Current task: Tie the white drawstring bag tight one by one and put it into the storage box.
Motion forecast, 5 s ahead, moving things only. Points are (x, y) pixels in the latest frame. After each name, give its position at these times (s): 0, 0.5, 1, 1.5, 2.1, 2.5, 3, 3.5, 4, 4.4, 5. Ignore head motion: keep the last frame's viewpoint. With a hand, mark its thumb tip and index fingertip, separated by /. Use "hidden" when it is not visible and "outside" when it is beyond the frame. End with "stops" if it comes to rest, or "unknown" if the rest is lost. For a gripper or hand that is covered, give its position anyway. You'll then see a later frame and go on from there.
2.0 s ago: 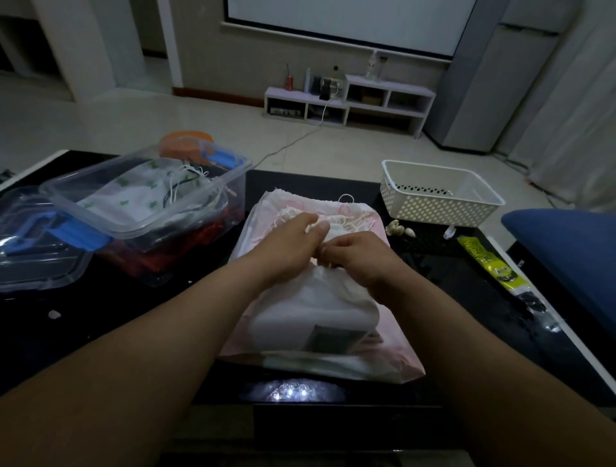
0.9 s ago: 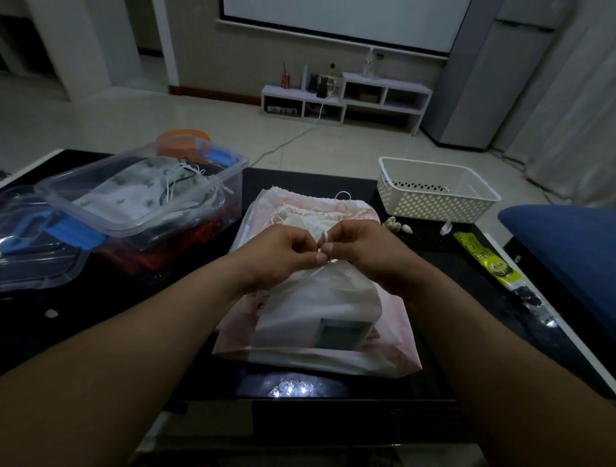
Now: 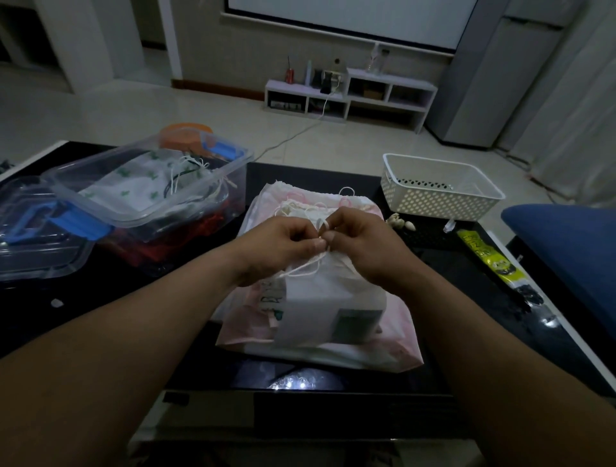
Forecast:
white drawstring bag with green packet: (327, 300) (325, 289) (323, 271) (277, 215) (173, 166) (191, 218) (187, 193) (181, 182) (197, 181) (157, 189) (157, 189)
white drawstring bag with white packet: hidden hidden hidden (307, 271) (307, 271) (307, 271) (307, 271) (307, 271) (307, 271) (307, 271) (324, 266)
left hand: (322, 243)/(317, 252) (313, 240)/(298, 255) (298, 207)/(306, 242) (216, 171)/(219, 177) (147, 177)/(143, 197) (132, 175)/(139, 179) (147, 184)/(152, 208) (156, 185)/(163, 194) (155, 167)/(162, 170) (276, 238)/(276, 246) (300, 258)/(285, 260)
right hand: (324, 235)/(321, 235) (341, 232)/(339, 236) (341, 217)/(339, 225) (308, 192)/(305, 199) (206, 155)/(213, 138) (164, 200)/(157, 202) (183, 173)/(180, 178) (201, 154)/(207, 150) (201, 124)/(183, 118) (345, 231)/(332, 229) (361, 267)/(366, 274)

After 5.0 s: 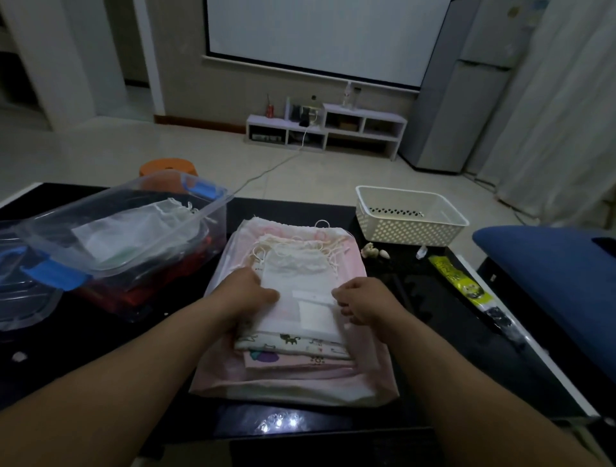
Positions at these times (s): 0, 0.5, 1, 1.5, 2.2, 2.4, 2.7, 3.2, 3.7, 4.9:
white drawstring bag with white packet: (300, 300) (300, 305) (290, 340) (292, 339) (294, 330) (294, 327) (295, 331) (295, 339) (293, 341) (287, 357)
left hand: (276, 294)/(261, 296) (281, 287)/(278, 292) (272, 283)/(277, 279) (243, 262)/(251, 262) (229, 255)/(248, 261) (224, 258)/(243, 262) (219, 258)/(233, 262) (258, 233)/(266, 260) (281, 207)/(295, 226) (298, 283)/(298, 260)
right hand: (337, 299)/(342, 306) (331, 295)/(329, 293) (310, 292)/(302, 293) (315, 298)/(304, 290) (358, 261)/(348, 261) (363, 260)/(352, 258) (376, 271)/(373, 267) (367, 254)/(366, 255) (314, 234)/(299, 234) (303, 285)/(299, 293)

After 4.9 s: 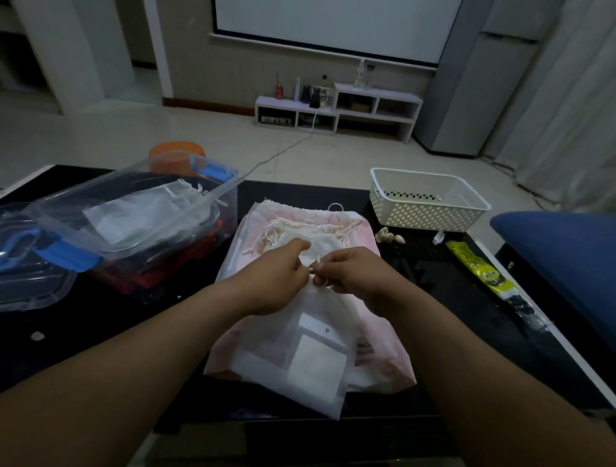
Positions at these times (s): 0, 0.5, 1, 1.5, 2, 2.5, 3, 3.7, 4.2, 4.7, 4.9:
white drawstring bag with white packet: (300, 342) (299, 339) (295, 340) (300, 344) (310, 340) (308, 327) (323, 328) (217, 217) (140, 191) (137, 198) (131, 190)
left hand: (312, 267)/(312, 243) (311, 259)/(304, 265) (311, 272)/(306, 273) (308, 276)/(295, 281) (307, 275)/(296, 278) (295, 253)/(287, 266) (290, 264)/(279, 278) (160, 171)/(160, 171) (138, 208)/(144, 232) (136, 210)/(144, 233) (133, 201)/(147, 217)
right hand: (316, 269)/(313, 277) (314, 269)/(313, 269) (313, 269)/(313, 269) (307, 266)/(307, 266) (308, 262)/(307, 262) (320, 254)/(319, 258) (330, 265)/(329, 271) (260, 200)/(265, 192) (186, 168)/(191, 144) (166, 201)/(182, 193) (151, 183)/(162, 174)

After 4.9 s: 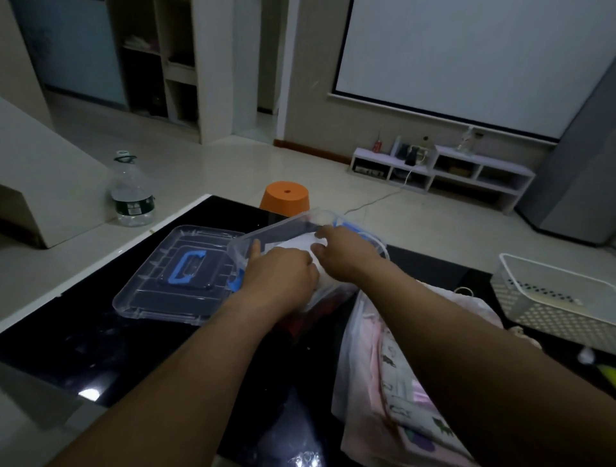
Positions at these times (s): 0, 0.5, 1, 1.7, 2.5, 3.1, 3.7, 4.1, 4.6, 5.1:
white drawstring bag with white packet: (303, 246) (317, 249) (314, 244) (329, 263) stops
white drawstring bag with pink item: (416, 376) (416, 376) (416, 376) (447, 368) (457, 366) (448, 397) (454, 400) (457, 401) (454, 404) (457, 427)
left hand: (308, 260)/(308, 272) (349, 270)/(347, 261) (341, 259)/(343, 255) (427, 383)/(406, 369) (420, 344)/(415, 355) (424, 378)/(418, 378) (450, 339)/(447, 339) (433, 318)/(447, 326) (390, 305)/(401, 309) (397, 294)/(405, 312)
right hand: (315, 242)/(319, 232) (394, 271)/(380, 267) (350, 230)/(339, 235) (487, 403)/(489, 409) (489, 378)/(502, 402) (472, 402)/(460, 399) (489, 332)/(469, 334) (505, 326)/(481, 325) (537, 347)/(542, 354) (564, 350)/(565, 357)

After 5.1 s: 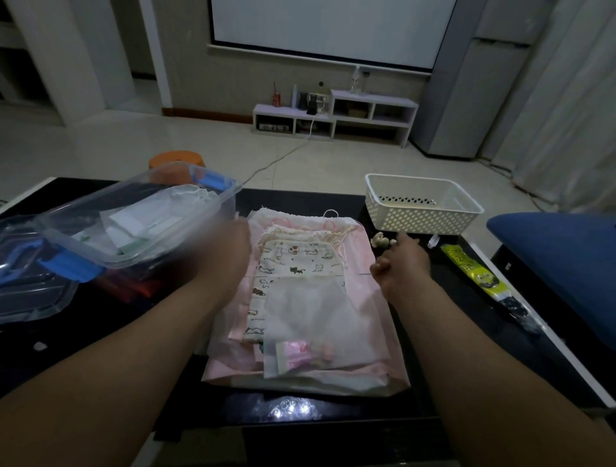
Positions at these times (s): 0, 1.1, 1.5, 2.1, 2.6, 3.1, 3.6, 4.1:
white drawstring bag with pink item: (316, 325) (316, 322) (320, 331) (310, 337) (316, 321) (320, 328) (316, 333) (315, 331)
left hand: (243, 227)/(249, 241) (249, 201)/(266, 202) (264, 204)/(280, 216) (272, 200)/(287, 209) (317, 244)/(319, 261) (314, 258)/(305, 267) (312, 262)/(312, 275) (317, 265)/(312, 271)
right hand: (393, 237)/(389, 241) (313, 257)/(308, 256) (301, 263)/(298, 272) (287, 270)/(278, 277) (317, 253)/(314, 262) stops

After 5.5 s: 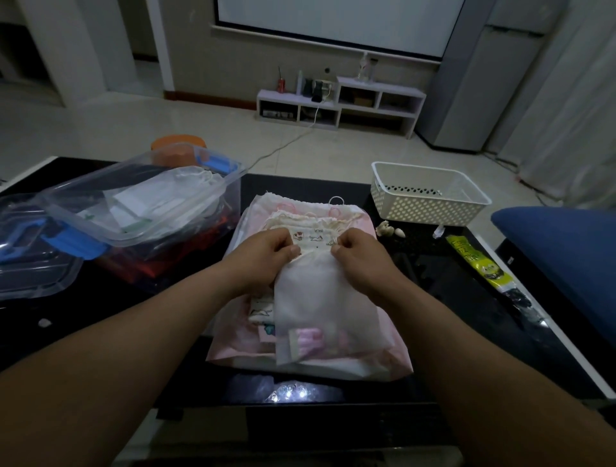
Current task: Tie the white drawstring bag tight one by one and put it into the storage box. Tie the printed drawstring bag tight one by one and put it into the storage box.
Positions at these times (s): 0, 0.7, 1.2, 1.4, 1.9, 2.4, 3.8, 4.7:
white drawstring bag with pink item: (322, 306) (268, 229) (135, 185) (151, 192) (142, 182) (142, 183) (154, 202) (154, 202)
cat-print drawstring bag: (264, 304) (264, 304) (264, 304) (264, 304) (264, 304) (264, 304) (306, 277) (300, 294)
left hand: (299, 246)/(287, 258) (223, 209)/(226, 219) (68, 165)/(69, 150) (132, 194)/(141, 202) (153, 195)/(152, 222) (159, 204)/(160, 220) (273, 269)/(260, 267) (262, 275)/(257, 278)
right hand: (337, 243)/(337, 254) (302, 194)/(298, 199) (184, 152)/(186, 159) (179, 181)/(184, 170) (187, 174)/(191, 185) (191, 174)/(210, 189) (335, 277)/(340, 285) (339, 282)/(337, 284)

